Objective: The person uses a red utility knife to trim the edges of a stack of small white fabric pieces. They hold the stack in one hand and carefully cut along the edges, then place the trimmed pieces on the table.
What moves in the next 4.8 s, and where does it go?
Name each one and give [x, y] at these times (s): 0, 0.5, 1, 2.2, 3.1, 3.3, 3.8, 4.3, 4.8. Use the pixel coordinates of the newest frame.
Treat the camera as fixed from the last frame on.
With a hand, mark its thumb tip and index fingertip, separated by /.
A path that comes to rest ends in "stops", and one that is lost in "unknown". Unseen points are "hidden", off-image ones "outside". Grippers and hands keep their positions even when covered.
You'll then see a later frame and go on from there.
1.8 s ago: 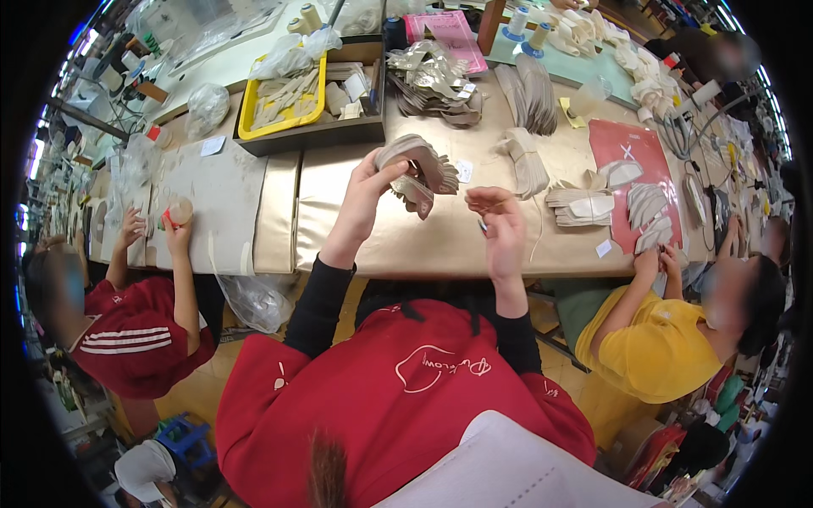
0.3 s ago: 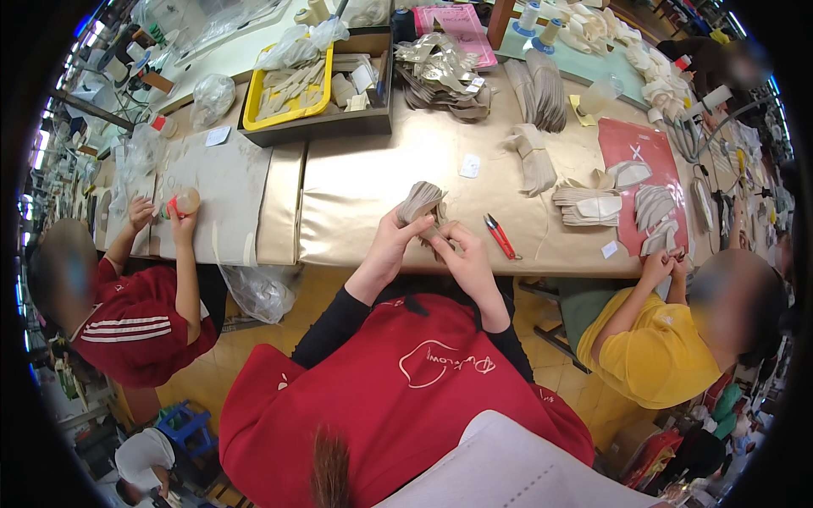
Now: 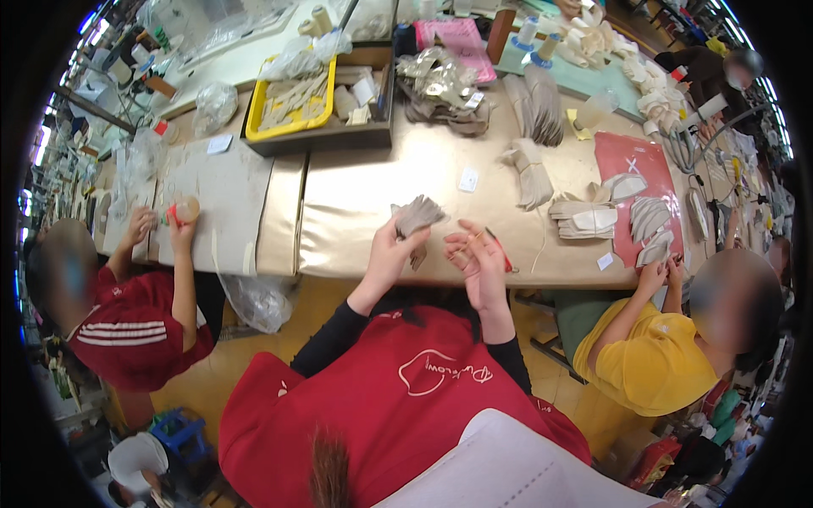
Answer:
stack of beige metallic fabric pieces: [417, 220] [439, 221] [461, 263] [453, 228] [412, 197] [411, 187] [459, 277] [446, 271] [426, 269]
left hand: [427, 236]/[425, 225] [439, 258]/[434, 244] [436, 303]/[443, 284] [439, 262]/[446, 242] [408, 218]/[408, 207] [415, 221]/[413, 201] [435, 316]/[444, 305] [437, 290]/[438, 278] [418, 277]/[425, 264]
right hand: [469, 238]/[458, 228] [448, 241]/[441, 224] [480, 226]/[456, 212] [481, 245]/[465, 233] [489, 339]/[470, 289] [503, 277]/[469, 225] [492, 249]/[462, 219] [453, 240]/[447, 232] [466, 191]/[473, 171]

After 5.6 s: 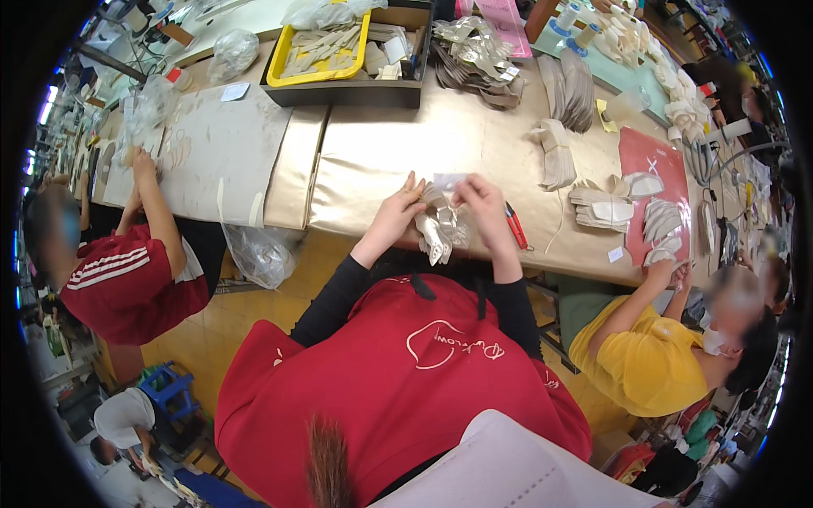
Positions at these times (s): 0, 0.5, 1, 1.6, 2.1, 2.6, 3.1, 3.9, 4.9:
stack of beige metallic fabric pieces: [441, 225] [434, 225] [437, 222] [437, 221] [438, 220] [451, 215] [460, 200] [468, 203] [461, 200]
small white paper label: [448, 183] [444, 189] [433, 189] [430, 190] [440, 191] [462, 191] [479, 189] [486, 186] [467, 192]
left hand: [422, 205]/[425, 183] [417, 200]/[434, 179] [421, 200]/[436, 174] [421, 199]/[433, 184] [432, 179]/[428, 181] [454, 208]/[469, 154] [457, 180]/[457, 150] [466, 210]/[474, 195] [461, 214]/[473, 171]
right hand: [459, 184]/[455, 179] [451, 191]/[452, 185] [441, 192]/[440, 189] [438, 193]/[438, 189] [447, 195]/[448, 186] [469, 199]/[481, 180] [477, 202]/[490, 176] [479, 204]/[483, 198] [483, 202]/[486, 187]

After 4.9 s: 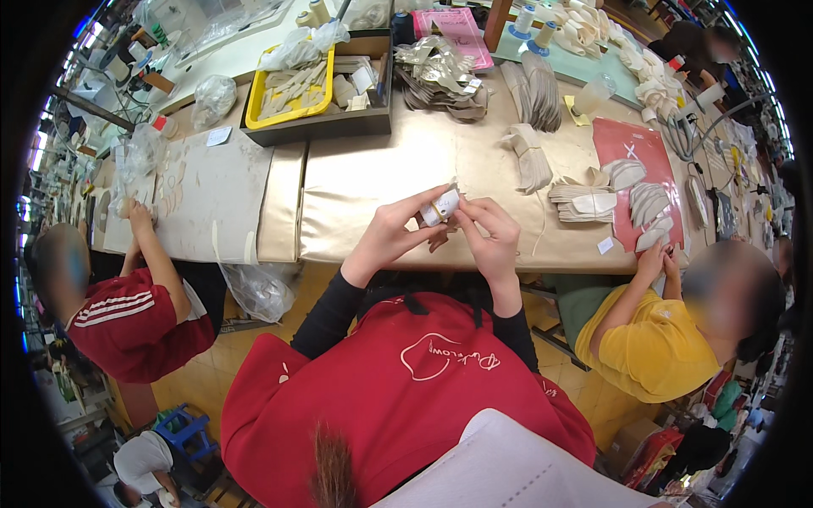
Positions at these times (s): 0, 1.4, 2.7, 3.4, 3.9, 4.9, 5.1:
stack of beige metallic fabric pieces: [437, 216] [437, 214] [444, 221] [473, 252] [473, 265] [468, 265] [464, 265]
red thread snips: hidden [495, 227] [482, 274] [496, 282] [496, 284] [487, 275] [484, 274]
small white paper label: [441, 207] [411, 198] hidden [457, 273] [457, 303] [447, 309] [448, 310]
left hand: [439, 229]/[444, 186] [412, 216]/[405, 199] [435, 244]/[434, 234] [469, 267]/[475, 248] [479, 271]/[486, 264] [476, 272]/[475, 253] [475, 272]/[473, 253]
right hand: [459, 214]/[459, 199] [500, 229]/[510, 212] [476, 277]/[482, 261] [470, 275]/[491, 251] [481, 275]/[471, 268] [492, 282]/[494, 262] [488, 280]/[490, 259]

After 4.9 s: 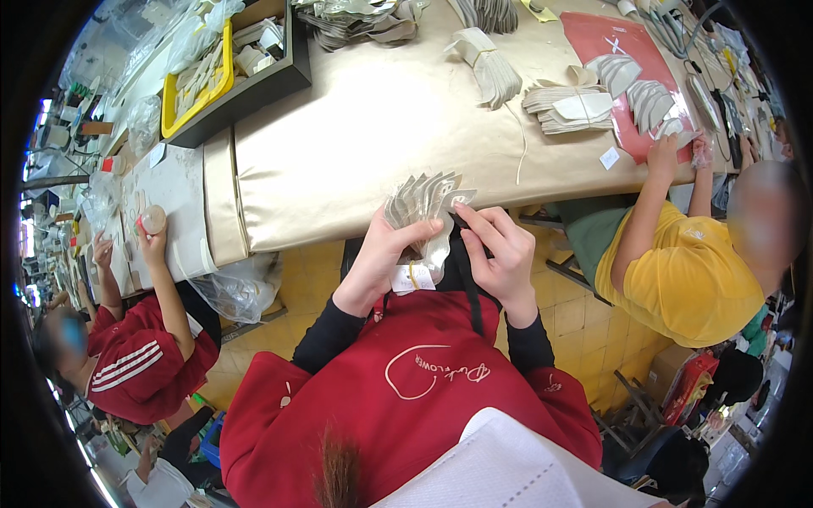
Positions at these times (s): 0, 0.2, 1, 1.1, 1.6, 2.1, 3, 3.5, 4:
red thread snips: [461, 221] [457, 220] [483, 226] [503, 236] [454, 225] [476, 232] [490, 223] [456, 227] [474, 231]
left hand: [438, 222]/[434, 197] [437, 223]/[431, 198] [427, 218]/[423, 187] [430, 219]/[421, 185] [437, 228]/[423, 190] [439, 233]/[428, 190] [424, 221]/[414, 184] [428, 232]/[423, 186] [429, 231]/[422, 189]
right hand: [464, 230]/[458, 204] [460, 229]/[451, 201] [477, 225]/[479, 204] [476, 232]/[482, 205] [455, 235]/[449, 204] [461, 237]/[445, 215] [459, 225]/[472, 190] [458, 237]/[453, 210] [459, 239]/[444, 213]

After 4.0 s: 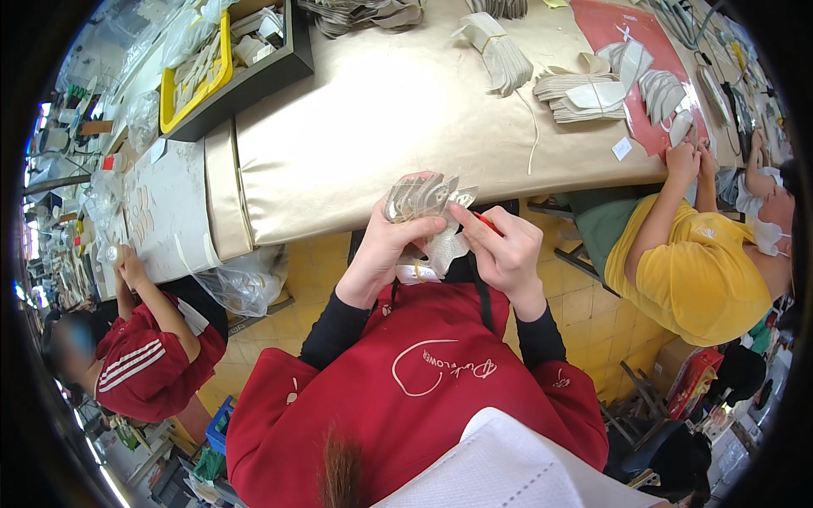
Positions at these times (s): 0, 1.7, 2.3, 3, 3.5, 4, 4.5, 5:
red thread snips: [485, 224] [460, 221] [461, 218] [459, 217] [459, 217] [499, 225] [536, 233] [498, 226]
right hand: [470, 232]/[454, 205] [460, 231]/[456, 201] [462, 226]/[455, 197] [463, 227]/[453, 198] [461, 227]/[452, 196] [464, 229]/[453, 204] [532, 212]/[537, 181] [470, 221]/[484, 187]

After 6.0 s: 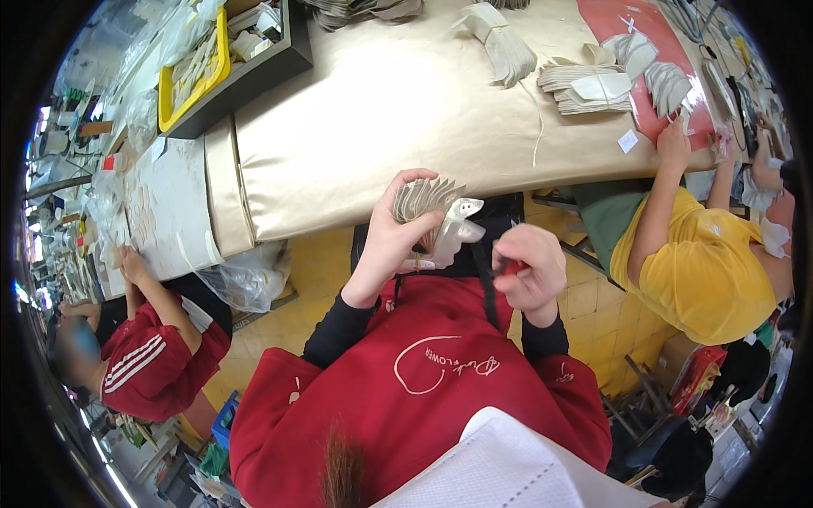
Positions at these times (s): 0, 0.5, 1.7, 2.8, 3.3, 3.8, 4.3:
red thread snips: [511, 267] [458, 212] hidden [531, 217] [464, 223] [478, 225] [478, 224]
small white paper label: [417, 264] [420, 264] [420, 259] [418, 265] [428, 279] [422, 275] [422, 270]
left hand: [441, 215]/[435, 175] [438, 206]/[431, 171] [444, 211]/[431, 164] [449, 218]/[435, 174] [448, 228]/[443, 172] stops
right hand: [473, 282]/[479, 242] [460, 219]/[457, 199] [471, 217]/[466, 198] [509, 207]/[516, 186] [464, 231]/[458, 208] [463, 236]/[449, 212] [468, 237]/[446, 211]

